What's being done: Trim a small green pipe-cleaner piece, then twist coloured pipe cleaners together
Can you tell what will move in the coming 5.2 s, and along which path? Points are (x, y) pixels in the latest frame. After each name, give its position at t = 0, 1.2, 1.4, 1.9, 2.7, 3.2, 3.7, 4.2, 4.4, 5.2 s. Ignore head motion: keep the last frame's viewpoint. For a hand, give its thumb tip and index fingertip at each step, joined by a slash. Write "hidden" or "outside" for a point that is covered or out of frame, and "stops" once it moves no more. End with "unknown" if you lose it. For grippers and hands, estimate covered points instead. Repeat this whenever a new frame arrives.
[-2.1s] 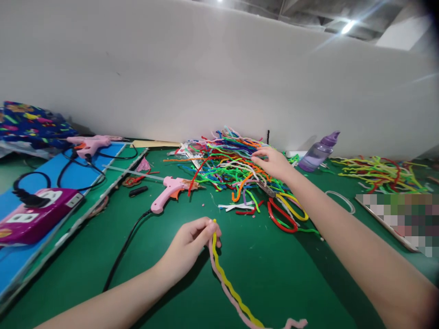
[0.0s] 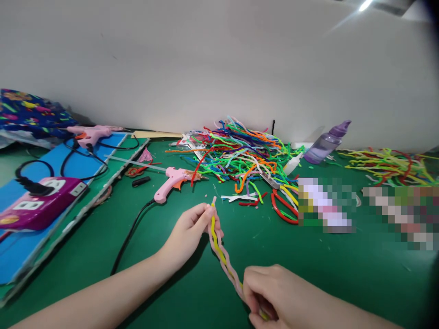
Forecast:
pink and yellow pipe cleaner bunch: (228, 268) (228, 273) (228, 275) (226, 272) (225, 277) (223, 277) (228, 273) stops
pale pink pipe cleaner: (228, 262) (228, 274) (226, 279) (221, 280) (222, 284) (222, 286) (225, 284) (228, 285) stops
left hand: (215, 209)/(218, 222) (225, 219)/(224, 236) (226, 223)/(228, 241) (226, 223)/(224, 238) (227, 228)/(223, 242) (219, 218)/(220, 227) (215, 212)/(217, 223) (217, 212)/(219, 223) (215, 217)/(227, 229) (213, 212)/(228, 228)
right hand: (263, 320)/(261, 317) (229, 224)/(230, 231) (226, 229)/(228, 228) (228, 227)/(224, 225) (230, 226)/(223, 226) (218, 247)/(210, 239) (215, 252)/(210, 260) (214, 254)/(212, 262) (214, 253)/(212, 264) (213, 256)/(211, 270)

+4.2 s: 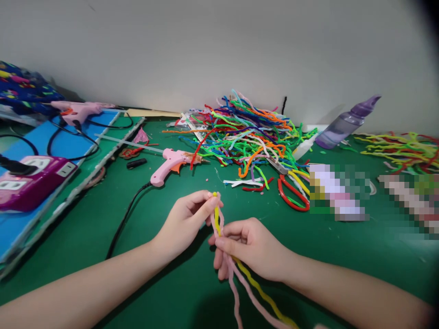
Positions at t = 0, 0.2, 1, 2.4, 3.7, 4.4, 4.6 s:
pink and yellow pipe cleaner bunch: (234, 264) (235, 264) (233, 265) (235, 271) (221, 247) (216, 272) (231, 254)
pale pink pipe cleaner: (231, 277) (234, 277) (233, 278) (237, 283) (222, 242) (220, 229) (221, 221)
left hand: (219, 197)/(221, 209) (216, 202)/(230, 215) (215, 196)/(232, 215) (225, 211)/(239, 224) (208, 189)/(219, 202) (203, 185)/(214, 199) (201, 183)/(212, 195)
right hand: (216, 242)/(213, 250) (215, 242)/(213, 252) (215, 244)/(212, 258) (217, 239)/(217, 252) (230, 248)/(216, 249) (227, 240)/(220, 257) (231, 247)/(232, 237)

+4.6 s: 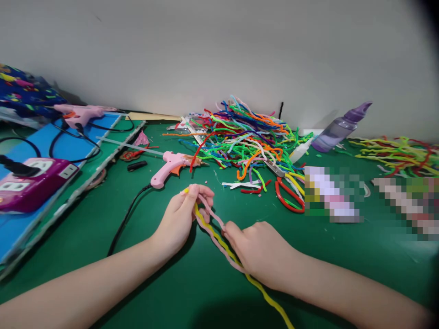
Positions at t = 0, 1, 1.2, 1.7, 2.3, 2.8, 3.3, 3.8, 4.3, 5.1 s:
pink and yellow pipe cleaner bunch: (229, 254) (228, 229) (221, 223) (227, 261) (236, 243) (240, 234) (233, 220) (233, 226) (235, 217) (234, 227)
pale pink pipe cleaner: (219, 222) (227, 207) (222, 217) (217, 239) (228, 216) (238, 227) (236, 230) (237, 233) (242, 226) (241, 236)
left hand: (201, 184)/(211, 196) (192, 180)/(202, 194) (191, 180)/(200, 191) (195, 181)/(203, 193) (198, 203)/(207, 222) (240, 321)/(214, 328) (238, 320)/(213, 319) outside (239, 326)/(220, 322) outside
right hand: (229, 247)/(231, 238) (235, 210)/(233, 216) (232, 223)/(234, 226) (229, 251)/(233, 253) (241, 200)/(240, 203) (241, 197)/(240, 201) (248, 191)/(245, 185) (251, 187)/(248, 175) (261, 176)/(263, 172) (255, 187)/(250, 187)

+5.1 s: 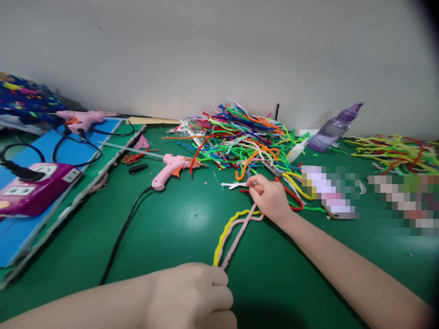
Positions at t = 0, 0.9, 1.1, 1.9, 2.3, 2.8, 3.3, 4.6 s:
pink and yellow pipe cleaner bunch: (233, 225) (232, 217) (233, 214) (232, 216) (228, 212) stops
pale pink pipe cleaner: (240, 234) (240, 221) (241, 220) (241, 218) (236, 210) (234, 207) hidden hidden
left hand: outside (241, 324)/(230, 316) (240, 326)/(232, 314) (229, 308)/(231, 310) (192, 191)/(200, 214) (189, 179)/(197, 195) (192, 182)/(201, 198) (198, 185)/(205, 204)
right hand: (253, 187)/(248, 186) (253, 182)/(257, 182) (256, 179)/(259, 178) (257, 180)/(257, 178) (255, 180)/(250, 173) (240, 239)/(244, 235) (238, 211)/(247, 216) (246, 196)/(242, 192)

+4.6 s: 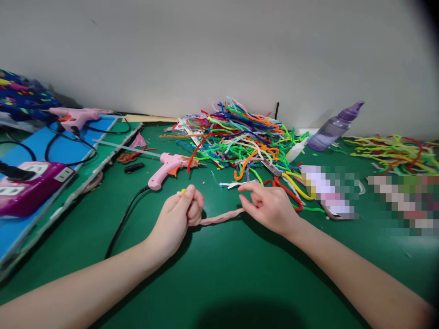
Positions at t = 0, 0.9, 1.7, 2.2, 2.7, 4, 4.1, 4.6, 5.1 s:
pink and yellow pipe cleaner bunch: (225, 217) (227, 215) (227, 215) (226, 217) (225, 218) (224, 218) (223, 218) (217, 216) (213, 251)
right hand: (245, 197)/(240, 192) (250, 191)/(243, 183) (246, 192)/(241, 185) (243, 198)/(235, 195) (240, 200)/(239, 200) (239, 204)/(237, 192) (236, 216)/(233, 201) (229, 220)/(225, 216) (230, 264)/(231, 269)

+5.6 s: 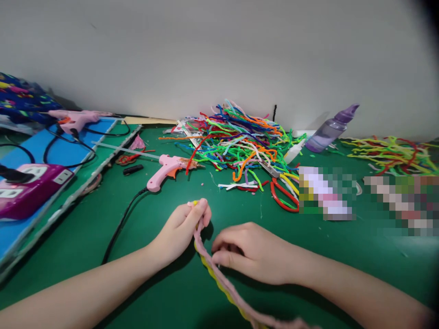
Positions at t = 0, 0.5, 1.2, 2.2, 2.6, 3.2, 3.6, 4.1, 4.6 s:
pink and yellow pipe cleaner bunch: (218, 276) (219, 283) (218, 277) (224, 294) (227, 289) (246, 277) (241, 277) (231, 282) (221, 261)
left hand: (207, 200)/(206, 229) (218, 219)/(217, 248) (216, 211)/(206, 235) (226, 253)/(253, 239) (227, 242)/(252, 230) (217, 216)/(234, 224) (217, 212)/(226, 231) (221, 218)/(230, 231) (211, 205)/(221, 225)
right hand: (215, 264)/(214, 264) (210, 274)/(218, 264) (213, 269)/(197, 248) (210, 279)/(198, 271) (213, 263)/(201, 267) (212, 249)/(216, 271) (210, 260)/(217, 273) (210, 256)/(225, 273) (207, 279)/(217, 273)

